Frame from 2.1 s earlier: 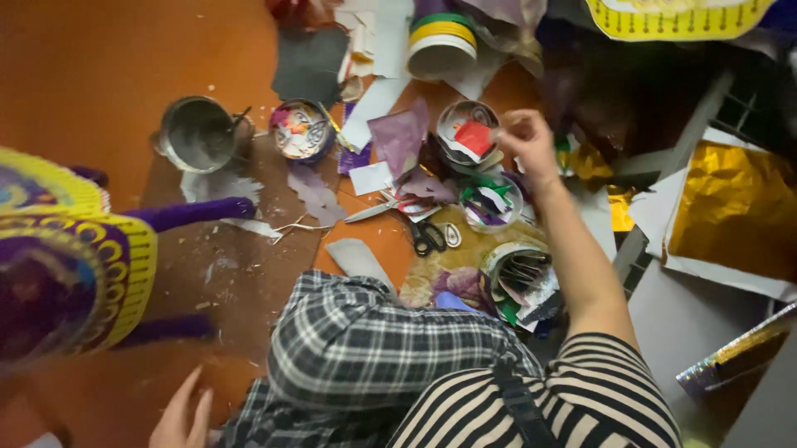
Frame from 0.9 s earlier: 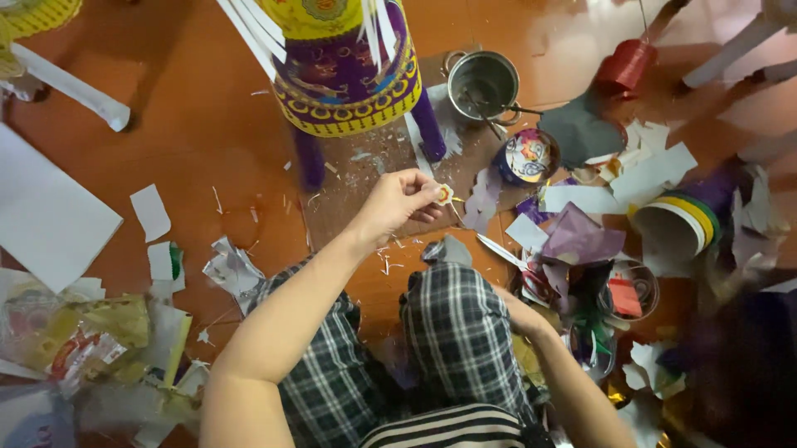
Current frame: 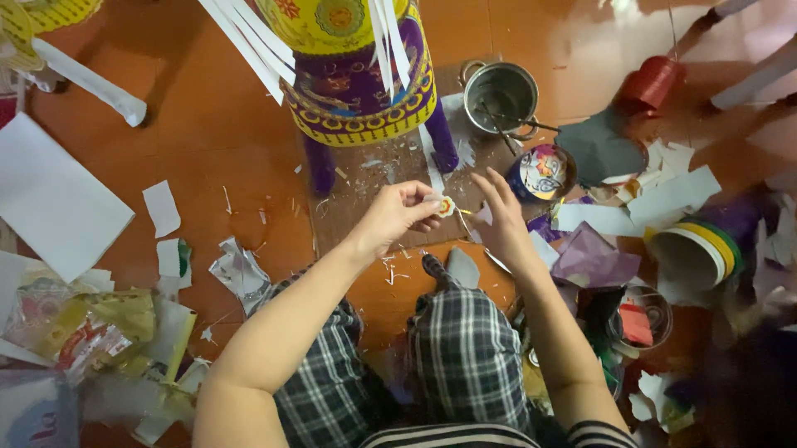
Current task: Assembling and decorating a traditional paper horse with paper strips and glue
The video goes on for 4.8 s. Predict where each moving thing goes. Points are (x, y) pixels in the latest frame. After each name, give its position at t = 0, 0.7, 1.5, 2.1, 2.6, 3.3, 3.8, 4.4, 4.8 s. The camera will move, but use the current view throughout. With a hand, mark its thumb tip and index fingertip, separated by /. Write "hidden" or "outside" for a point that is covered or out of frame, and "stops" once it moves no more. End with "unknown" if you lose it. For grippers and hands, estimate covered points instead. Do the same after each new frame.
small round paper flower: (445, 205) (416, 228) (412, 222) (414, 192) (410, 174) (404, 182) (400, 184) (394, 184) (143, 57)
small round paper flower: hidden (481, 122) (474, 114) (468, 106) (411, 183) (417, 195) (406, 199) (405, 195) (418, 157)
left hand: (440, 203)/(441, 198) (415, 222)/(423, 217) (408, 219)/(418, 216) (408, 195)/(413, 178) (415, 185)/(415, 167) (399, 190)/(398, 170) (396, 194)/(398, 175) (401, 194)/(399, 173) (163, 73)/(128, 33)
right hand: (472, 212)/(472, 180) (484, 121)/(484, 115) (466, 120)/(464, 120) (474, 110)/(470, 102) (420, 197)/(408, 189) (434, 196)/(425, 198) (417, 208)/(404, 210) (411, 203)/(401, 204) (425, 158)/(418, 151)

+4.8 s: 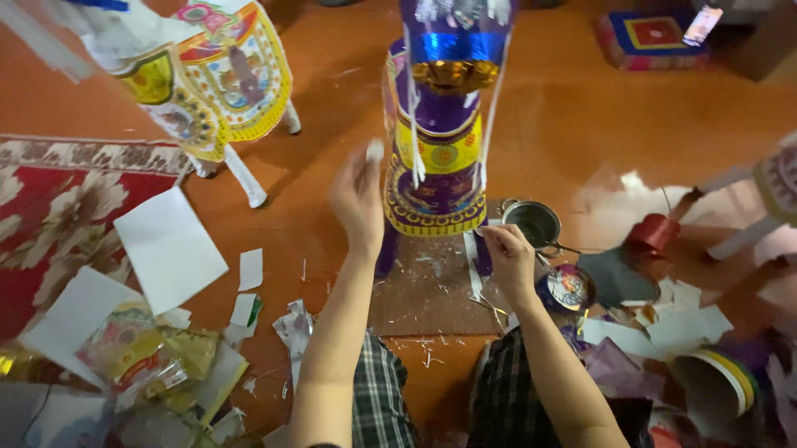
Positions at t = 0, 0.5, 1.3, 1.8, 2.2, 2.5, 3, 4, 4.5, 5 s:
small round paper flower: (479, 230) hidden hidden (493, 32) hidden hidden hidden hidden hidden hidden
left hand: (380, 158)/(371, 141) (397, 69)/(397, 31) (385, 71)/(393, 31) (381, 64)/(393, 26) (393, 64)/(397, 27) (368, 51)/(391, 30) (353, 68)/(376, 43) (414, 260)/(408, 239) (397, 280)/(398, 267) (392, 264)/(395, 256)
right hand: (484, 232)/(481, 226) (488, 212)/(491, 203) (505, 47)/(501, 32) (505, 42)/(501, 26) (492, 43)/(494, 27) (502, 41)/(495, 31) (509, 61)/(509, 49) (507, 388)/(515, 403) (511, 417)/(515, 423) (528, 424)/(530, 421)

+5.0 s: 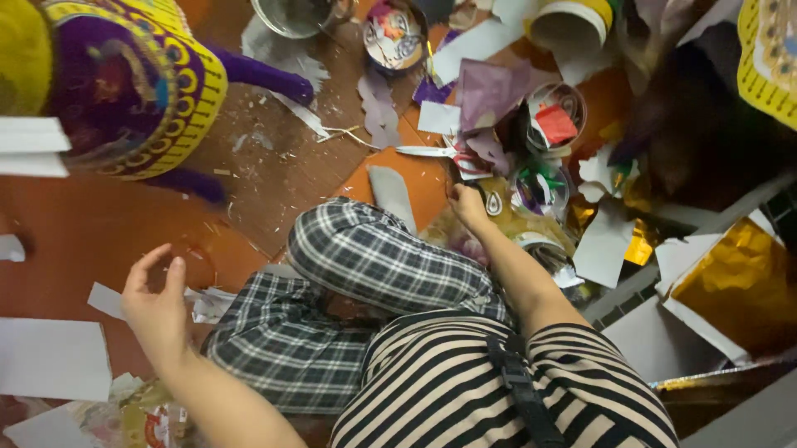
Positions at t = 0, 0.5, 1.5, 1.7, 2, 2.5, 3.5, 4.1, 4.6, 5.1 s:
red-handled scissors: (442, 152) (442, 152) (442, 152) (438, 156) (426, 154) (431, 169) stops
translucent purple paper sheet: (493, 92) (493, 92) (493, 92) (493, 92) (493, 92) (513, 71) (533, 69) stops
black paper sheet: hidden hidden hidden hidden hidden hidden (503, 122) (487, 98) (506, 61) (510, 53)
round tin holding red paper: (555, 118) (555, 118) (555, 118) (555, 118) (555, 118) (555, 118) (555, 118) (555, 118) (555, 118) (574, 108)
left hand: (176, 261)/(169, 248) (151, 266)/(152, 269) (173, 255)/(188, 249) (179, 254)/(190, 249) (184, 258)/(193, 250) (199, 255)/(203, 245) (218, 255)/(217, 244) (224, 255)/(221, 242) (230, 251)/(226, 238) (237, 256)/(231, 243)
right hand: (450, 201)/(450, 197) (460, 200)/(464, 193) (455, 196)/(459, 198) (458, 167)/(455, 155) (455, 157)/(446, 147) (493, 141)/(489, 110) (478, 166)/(487, 149) (494, 133)/(491, 125) (542, 61)/(546, 49) (532, 149)/(534, 121)

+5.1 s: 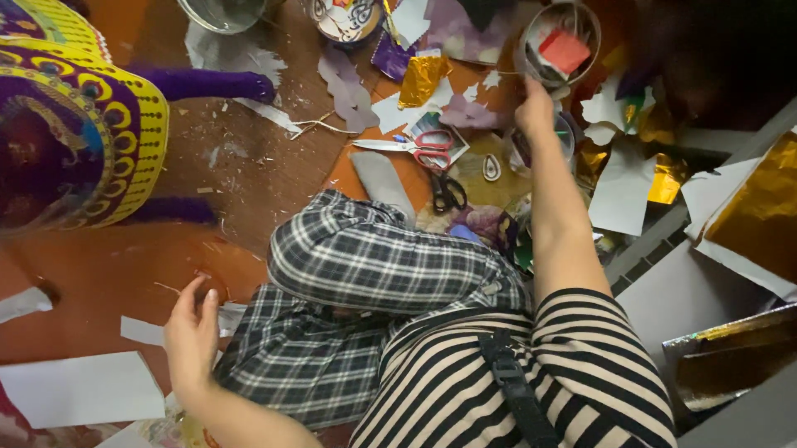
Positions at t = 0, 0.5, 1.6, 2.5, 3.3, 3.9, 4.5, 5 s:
clear tub of foil scraps: (558, 139) (558, 139) (529, 96) (565, 153) hidden hidden hidden hidden
mauve scalloped paper scrap: (471, 115) (506, 100) hidden (477, 82) hidden hidden hidden hidden
left hand: (210, 294)/(205, 278) (214, 294)/(208, 279) (218, 300)/(207, 284) (201, 306)/(187, 288) (292, 347)/(298, 328) (324, 339)/(314, 332) (288, 351)/(289, 350) (228, 380)/(222, 379)
right hand: (518, 103)/(515, 70) (485, 118)/(475, 123) (551, 117)/(543, 111) (525, 120)/(524, 105) (265, 214)/(239, 210) (303, 173)/(292, 169) (305, 151)/(305, 142) (250, 212)/(236, 206)

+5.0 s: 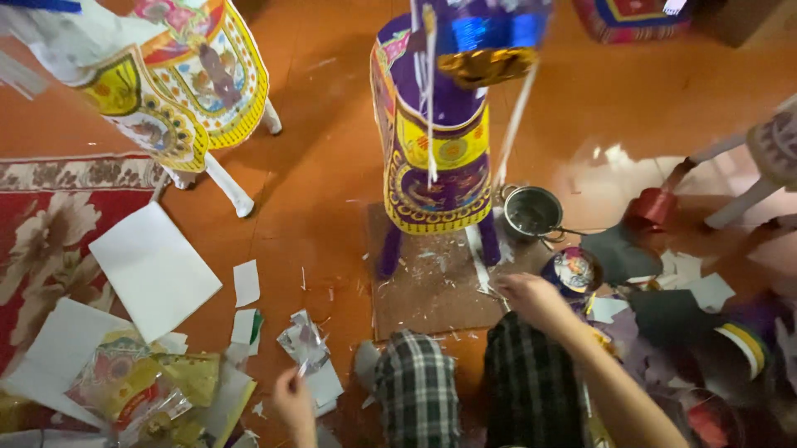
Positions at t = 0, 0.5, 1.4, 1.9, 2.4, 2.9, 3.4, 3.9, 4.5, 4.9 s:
purple paper horse: (442, 131) (442, 131) (476, 141) (490, 147) (490, 134) (492, 127) (494, 128) (491, 132) (493, 134) (484, 138)
blue and white pen: (308, 361) (503, 286) (545, 273) (537, 273) (535, 271) (533, 273) (532, 272) stops
left hand: (299, 370)/(297, 364) (471, 285)/(475, 273) (467, 44)/(446, 31) (469, 112)/(466, 100) (463, 69)/(477, 105) (456, 73)/(474, 92) (502, 78)/(502, 90) (477, 83)/(484, 63) (492, 103)/(489, 73) (467, 84)/(462, 91)
right hand: (502, 294)/(495, 285) (499, 292)/(491, 267) (543, 264)/(522, 273) (535, 266)/(518, 276) (531, 266)/(516, 278) (527, 269)/(514, 283) (525, 268)/(511, 281) (525, 269)/(512, 283) (519, 269)/(507, 280) (515, 271)/(505, 284)

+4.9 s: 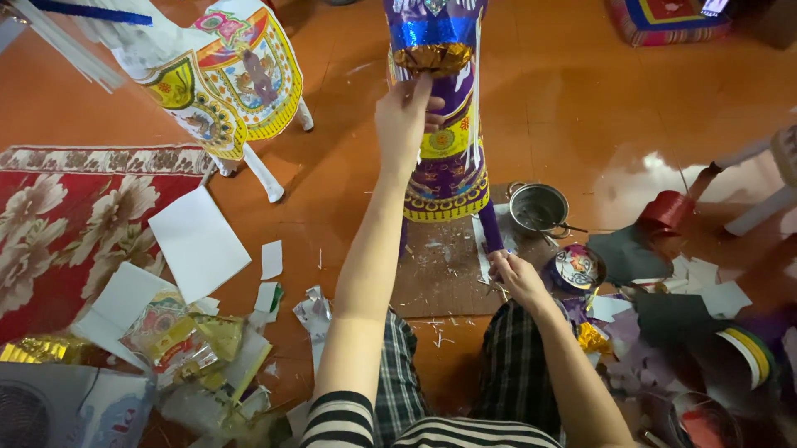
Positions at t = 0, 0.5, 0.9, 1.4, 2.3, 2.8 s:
purple paper horse: (446, 122) (447, 121) (439, 113) (417, 160) (417, 164) (436, 219)
blue and white pen: (506, 256) (504, 255) (653, 174) outside outside hidden
left hand: (425, 74)/(430, 81) (429, 88)/(432, 76) (441, 199)/(445, 191) (437, 284)/(425, 270) (425, 284)/(404, 277) (449, 285)/(449, 273)
right hand: (495, 253)/(487, 266) (499, 256)/(489, 258) (698, 166)/(641, 174) outside outside unknown

